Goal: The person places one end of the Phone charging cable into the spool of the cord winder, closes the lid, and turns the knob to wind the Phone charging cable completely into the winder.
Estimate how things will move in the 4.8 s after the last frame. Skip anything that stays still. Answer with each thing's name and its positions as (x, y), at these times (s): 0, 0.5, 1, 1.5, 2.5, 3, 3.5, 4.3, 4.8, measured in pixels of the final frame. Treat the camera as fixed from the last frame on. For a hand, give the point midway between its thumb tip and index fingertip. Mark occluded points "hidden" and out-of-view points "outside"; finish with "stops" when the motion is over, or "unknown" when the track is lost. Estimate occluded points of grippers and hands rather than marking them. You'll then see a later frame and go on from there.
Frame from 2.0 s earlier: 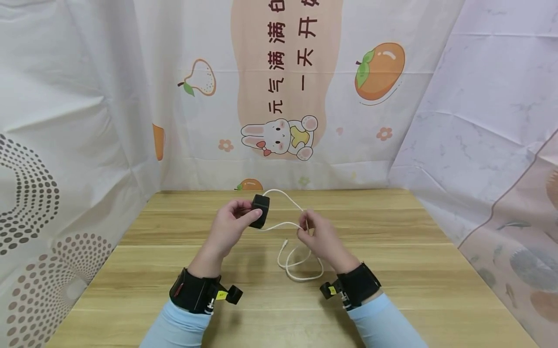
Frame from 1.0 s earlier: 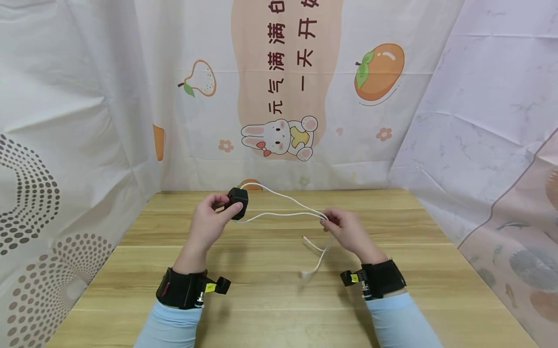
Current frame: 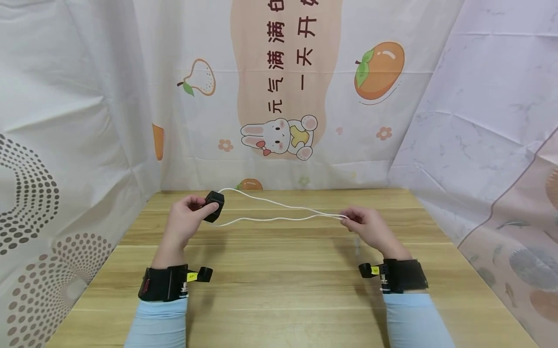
black cord winder: (214, 206) (204, 208) (202, 210) (198, 211) (199, 211) (221, 214) (230, 215) (259, 223) (275, 235)
white phone charging cable: (288, 218) (284, 224) (281, 236) (279, 239) (281, 237) (282, 245) (285, 242) (278, 262) (280, 270)
left hand: (214, 205) (204, 206) (203, 208) (199, 208) (201, 208) (222, 212) (232, 214) (262, 227) (278, 241)
right hand: (347, 221) (353, 229) (355, 246) (347, 247) (349, 239) (341, 248) (336, 246) (314, 217) (300, 225)

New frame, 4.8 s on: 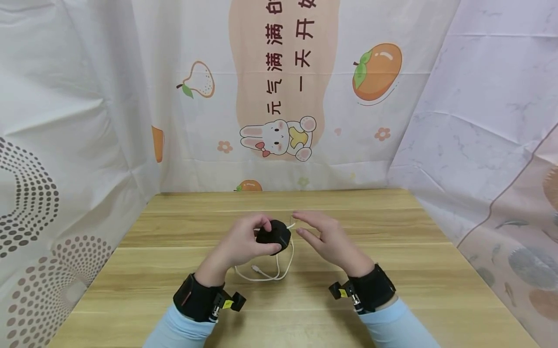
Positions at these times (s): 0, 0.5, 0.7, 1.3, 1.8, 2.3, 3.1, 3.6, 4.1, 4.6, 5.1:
black cord winder: (275, 236) (275, 237) (275, 236) (273, 235) (273, 234) (268, 230) (268, 221) (268, 220) (262, 217) (250, 211) (237, 209)
white phone charging cable: (280, 271) (291, 255) (292, 254) (293, 253) (294, 253) (281, 276) (284, 275) (285, 274) (289, 264) (283, 224) (283, 222)
left hand: (278, 242) (279, 243) (278, 242) (277, 240) (277, 238) (275, 224) (272, 215) (271, 214) (266, 211) (254, 206) (241, 203)
right hand: (299, 225) (301, 232) (304, 230) (308, 228) (310, 227) (317, 215) (286, 234) (264, 241) (279, 242) (292, 230) (304, 227)

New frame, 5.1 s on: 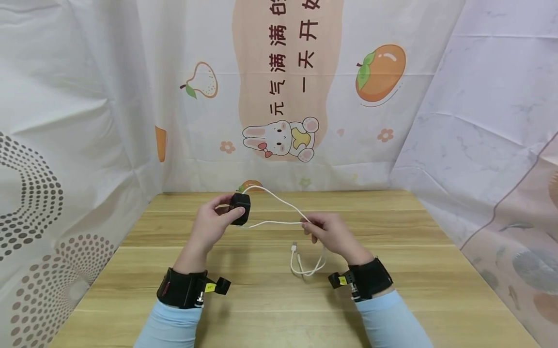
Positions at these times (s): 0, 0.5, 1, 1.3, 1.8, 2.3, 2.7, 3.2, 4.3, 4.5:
black cord winder: (240, 209) (227, 207) (214, 206) (206, 207) (200, 212) (198, 213) (198, 212) (214, 214) (249, 219) (256, 224)
white phone charging cable: (285, 222) (284, 223) (283, 223) (280, 225) (280, 232) (281, 237) (281, 236) (281, 258) (281, 289) (281, 288)
left hand: (243, 203) (231, 201) (216, 199) (208, 199) (201, 203) (201, 204) (200, 204) (217, 208) (256, 216) (264, 221)
right hand: (306, 227) (325, 228) (341, 232) (349, 233) (354, 235) (358, 236) (361, 233) (350, 246) (337, 212) (326, 215)

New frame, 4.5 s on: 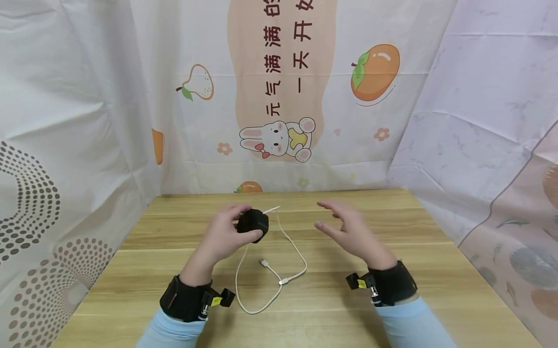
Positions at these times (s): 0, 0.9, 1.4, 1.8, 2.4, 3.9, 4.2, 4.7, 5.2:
black cord winder: (253, 224) (273, 240) (270, 237) (271, 236) (270, 230) (263, 221) (255, 218) (236, 211) (222, 210)
white phone charging cable: (279, 288) (295, 268) (294, 265) (294, 265) (295, 272) (286, 266) (290, 239) (289, 225) (284, 228)
left hand: (261, 222) (284, 238) (280, 236) (280, 235) (277, 226) (268, 217) (260, 213) (240, 207) (226, 205)
right hand: (323, 215) (304, 234) (310, 230) (312, 225) (312, 218) (285, 249) (298, 248) (311, 234) (324, 232)

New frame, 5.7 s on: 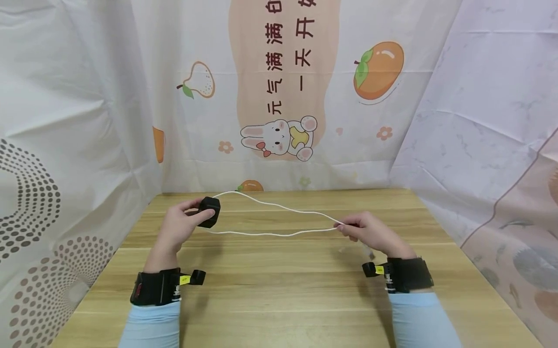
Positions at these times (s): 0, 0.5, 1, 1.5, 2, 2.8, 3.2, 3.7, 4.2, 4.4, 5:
black cord winder: (209, 212) (199, 213) (196, 215) (196, 214) (195, 214) (194, 213) (194, 214) (202, 214) (220, 216) stops
white phone charging cable: (281, 235) (280, 235) (279, 237) (281, 237) (281, 232) (279, 229) (280, 231) (278, 247) (275, 270) (276, 281) (272, 285)
left hand: (212, 206) (201, 205) (198, 207) (197, 206) (195, 206) (194, 206) (194, 206) (202, 206) (222, 210) stops
right hand: (343, 231) (356, 234) (360, 237) (363, 236) (370, 229) (372, 226) (373, 227) (361, 227) (338, 235) (335, 237) (343, 225)

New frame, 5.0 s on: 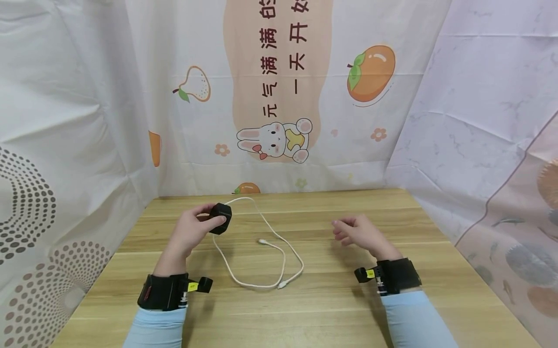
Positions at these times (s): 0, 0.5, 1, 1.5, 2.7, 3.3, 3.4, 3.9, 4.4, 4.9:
black cord winder: (220, 217) (224, 211) (246, 221) (261, 231) (277, 247) (282, 238) (282, 237) (283, 233) (282, 237) (279, 242)
white phone charging cable: (269, 286) (265, 273) (277, 268) (281, 268) (287, 276) stops
left hand: (223, 212) (229, 207) (254, 222) (271, 233) (287, 248) (278, 238) (278, 236) (280, 238) (284, 244) (282, 245)
right hand: (339, 225) (338, 210) (322, 214) (306, 226) (291, 244) (297, 236) (297, 235) (299, 232) (295, 236) (293, 239)

